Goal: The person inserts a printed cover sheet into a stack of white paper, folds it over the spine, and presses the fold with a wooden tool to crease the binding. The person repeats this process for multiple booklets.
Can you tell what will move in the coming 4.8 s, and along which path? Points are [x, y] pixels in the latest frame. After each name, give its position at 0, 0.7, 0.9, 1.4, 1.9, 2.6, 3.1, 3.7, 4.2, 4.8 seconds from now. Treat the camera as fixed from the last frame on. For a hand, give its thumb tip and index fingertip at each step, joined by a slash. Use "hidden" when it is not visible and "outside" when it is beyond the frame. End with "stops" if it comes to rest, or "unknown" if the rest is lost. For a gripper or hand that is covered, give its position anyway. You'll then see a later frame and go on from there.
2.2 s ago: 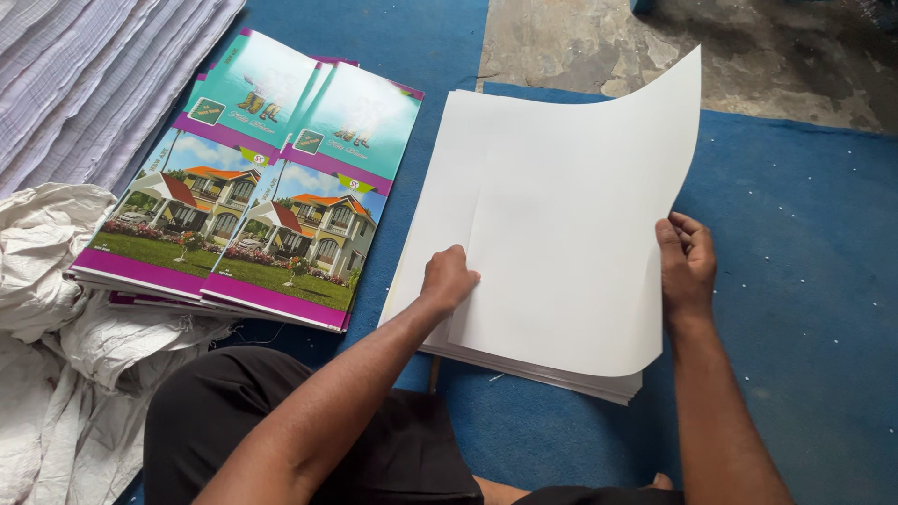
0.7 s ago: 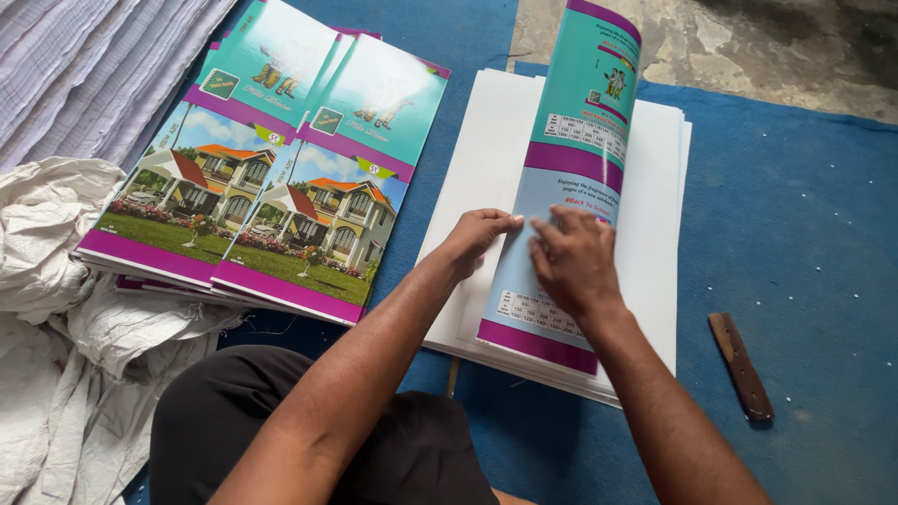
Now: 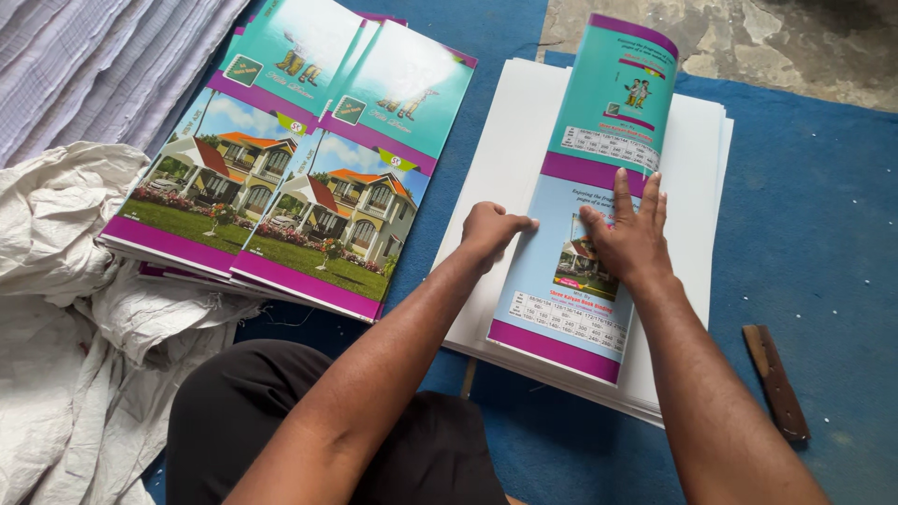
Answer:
dark brown wooden creasing tool: [776, 383] [776, 383] [776, 383] [776, 383] [776, 383] [776, 383] [777, 379] [777, 374] [768, 299] [655, 254]
left hand: [534, 225]/[512, 230] [516, 235]/[505, 216] [511, 230]/[506, 215] [517, 227]/[525, 208] [558, 268]/[560, 216] [554, 289]/[568, 201] [555, 291]/[565, 202] stops
right hand: [581, 211]/[621, 174] [571, 217]/[610, 179] [570, 218]/[608, 180] [569, 221]/[605, 183] [582, 221]/[612, 176] [578, 226]/[613, 184] [624, 235]/[639, 211] [757, 370]/[785, 354] [750, 300]/[757, 285] [640, 270]/[626, 240]

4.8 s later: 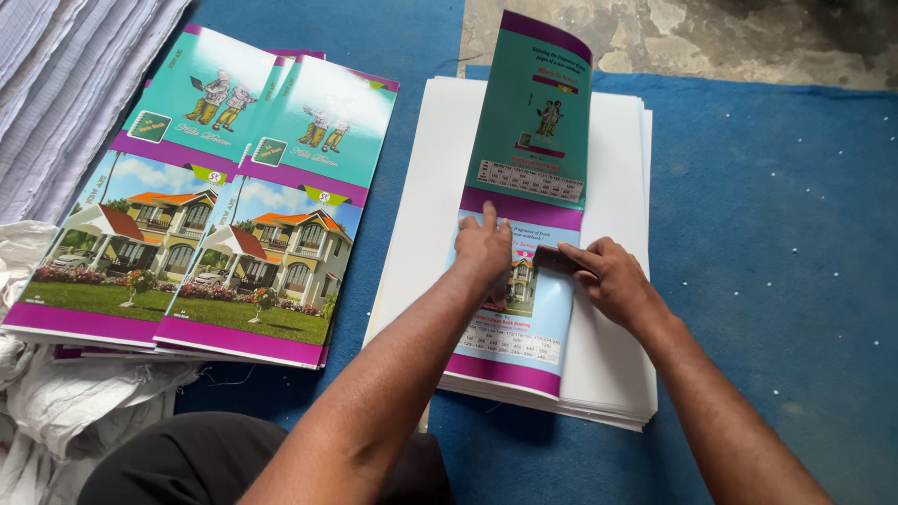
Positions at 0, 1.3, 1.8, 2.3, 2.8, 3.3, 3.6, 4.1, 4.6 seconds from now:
dark brown wooden creasing tool: [578, 265] [603, 141] [613, 115] [597, 139] [586, 175] [574, 240] [570, 291] [577, 353] [583, 388]
left hand: [500, 312]/[503, 217] [491, 311]/[501, 218] [487, 310]/[499, 219] [488, 303]/[499, 213] [489, 300]/[499, 206] [493, 303]/[498, 207] [497, 303]/[501, 207] [502, 304]/[499, 219] [507, 289]/[508, 273]
right hand: [576, 277]/[559, 248] [595, 151]/[601, 122] [607, 127]/[617, 103] [591, 152]/[594, 124] [583, 189]/[580, 162] [574, 253]/[566, 223] [570, 301]/[556, 272] [577, 355]/[552, 334] [592, 391]/[562, 365]

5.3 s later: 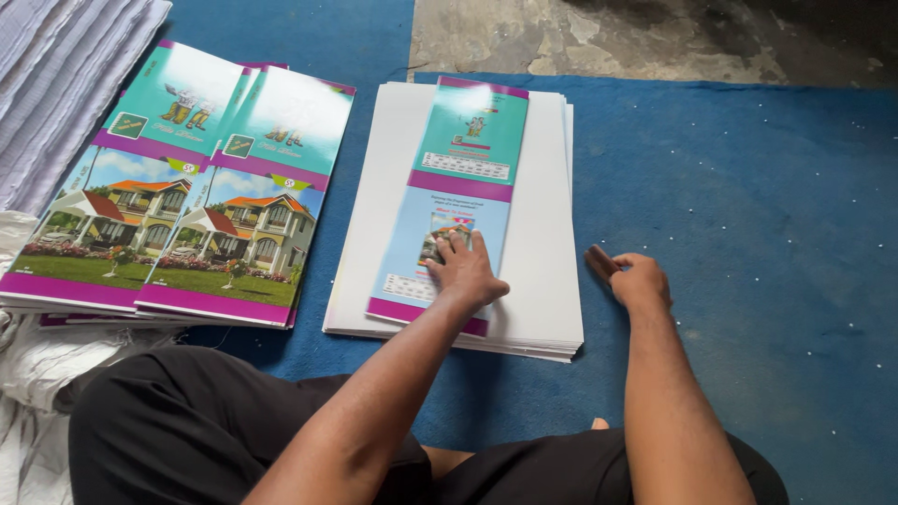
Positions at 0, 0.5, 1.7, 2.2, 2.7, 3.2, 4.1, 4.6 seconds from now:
teal and purple printed cover sheet: [460, 188] [435, 174] [309, 151] [287, 159] stops
teal and purple printed cover sheet: [463, 205] [463, 205] [463, 205] [463, 205] [477, 206] [484, 198] [510, 207] [505, 209]
dark brown wooden creasing tool: [617, 278] [658, 301] stops
left hand: [500, 288]/[470, 229] [438, 251]/[434, 229] [218, 193]/[219, 165] [203, 223]/[183, 205] [230, 224]/[198, 200] [356, 222]/[355, 238] [406, 250]/[405, 234] [411, 247]/[406, 244]
right hand: [612, 276]/[611, 261] [593, 265]/[609, 255] [544, 278]/[576, 277] [546, 280]/[580, 278] [562, 267]/[585, 258] [583, 258]/[596, 253] [589, 200]/[600, 200] [515, 200]/[526, 176]

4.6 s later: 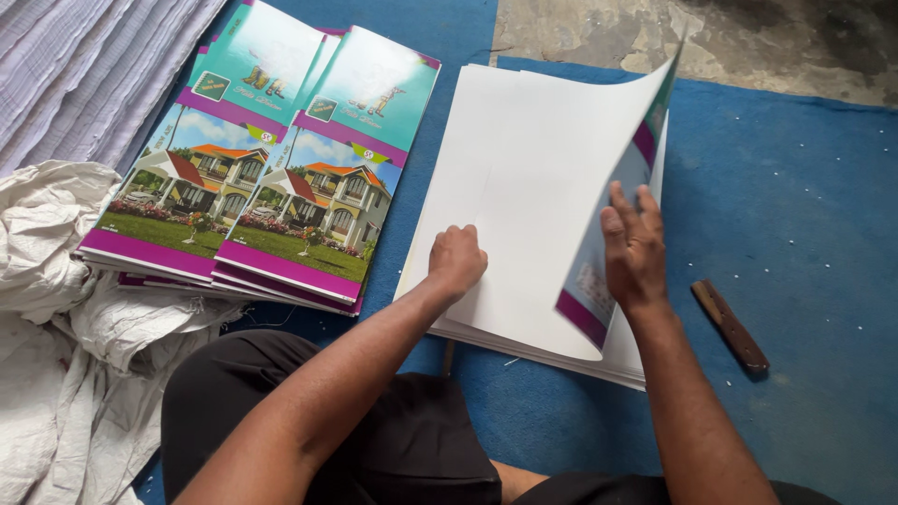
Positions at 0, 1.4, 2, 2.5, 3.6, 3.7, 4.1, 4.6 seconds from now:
teal and purple printed cover sheet: [575, 217] [546, 172] [542, 179] [540, 181] stops
left hand: [474, 250]/[468, 246] [489, 212]/[462, 200] [471, 221]/[465, 208] [468, 219]/[466, 209] [512, 240]/[524, 199] [512, 238]/[526, 204] stops
right hand: [607, 215]/[616, 189] [531, 196]/[566, 155] [521, 205]/[553, 166] [520, 206]/[553, 168] [539, 201]/[567, 168] [539, 202]/[565, 171] [538, 206]/[561, 176] [629, 226]/[635, 205]

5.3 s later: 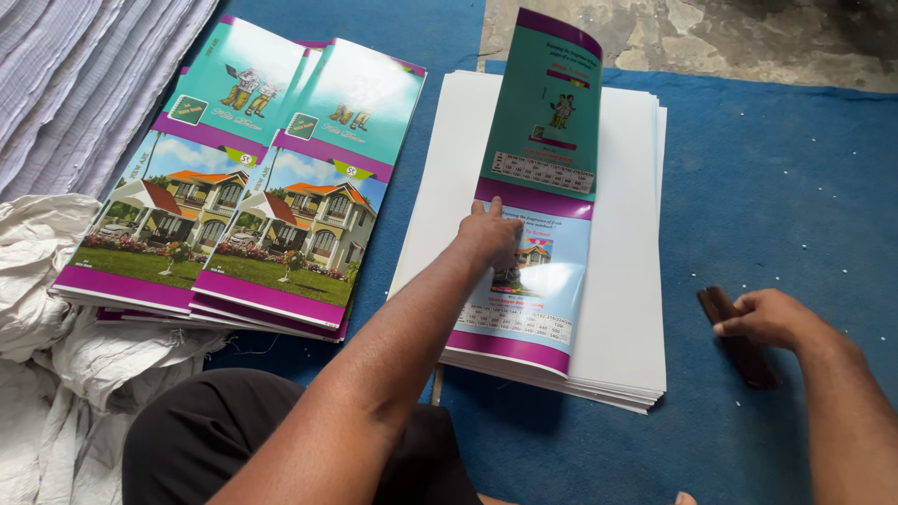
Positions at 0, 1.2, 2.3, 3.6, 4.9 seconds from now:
dark brown wooden creasing tool: [737, 337] [597, 179] [607, 99] [588, 193] [596, 362]
right hand: [717, 328]/[734, 312] [591, 194]/[578, 173] [604, 111]/[611, 88] [578, 207]/[573, 184] [588, 357]/[559, 340]

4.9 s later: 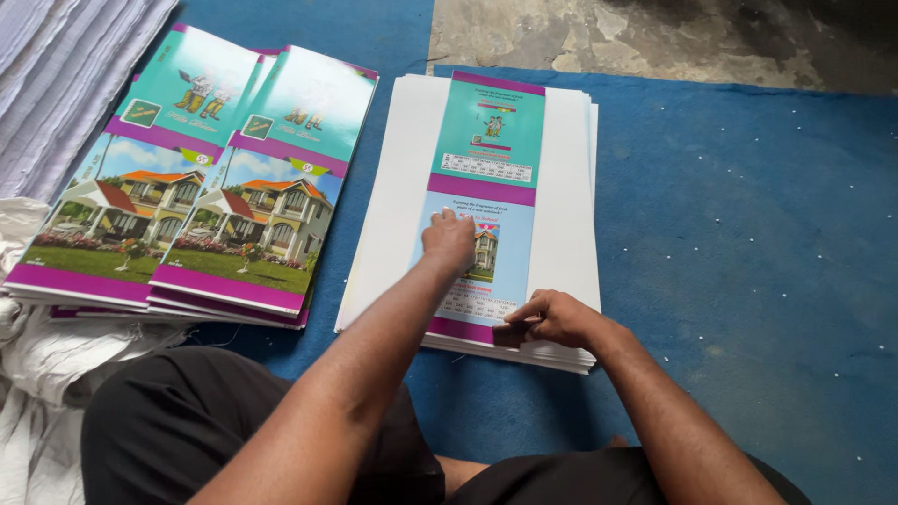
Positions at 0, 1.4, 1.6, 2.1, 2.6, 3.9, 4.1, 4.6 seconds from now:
teal and purple printed cover sheet: [481, 194] [454, 172] [430, 153] [350, 131] [301, 140] [296, 156] stops
teal and purple printed cover sheet: [480, 210] [480, 210] [480, 210] [480, 210] [480, 210] [498, 202] [512, 205] [534, 216]
dark brown wooden creasing tool: [528, 330] [688, 345] [688, 345] [688, 345] [688, 345] [688, 345] [688, 345] hidden
left hand: [466, 243]/[467, 224] [472, 234]/[461, 239] [439, 209]/[429, 216] [311, 157]/[300, 165] [229, 177]/[235, 177] [366, 208]/[369, 221] [392, 239]/[394, 224] [417, 262]/[412, 233]
right hand: [531, 335]/[505, 321] [633, 296]/[628, 282] [651, 290]/[647, 275] [577, 284]/[614, 280] [570, 287]/[601, 287] [595, 268]/[605, 254] [605, 270]/[622, 252] [629, 229]/[635, 224]

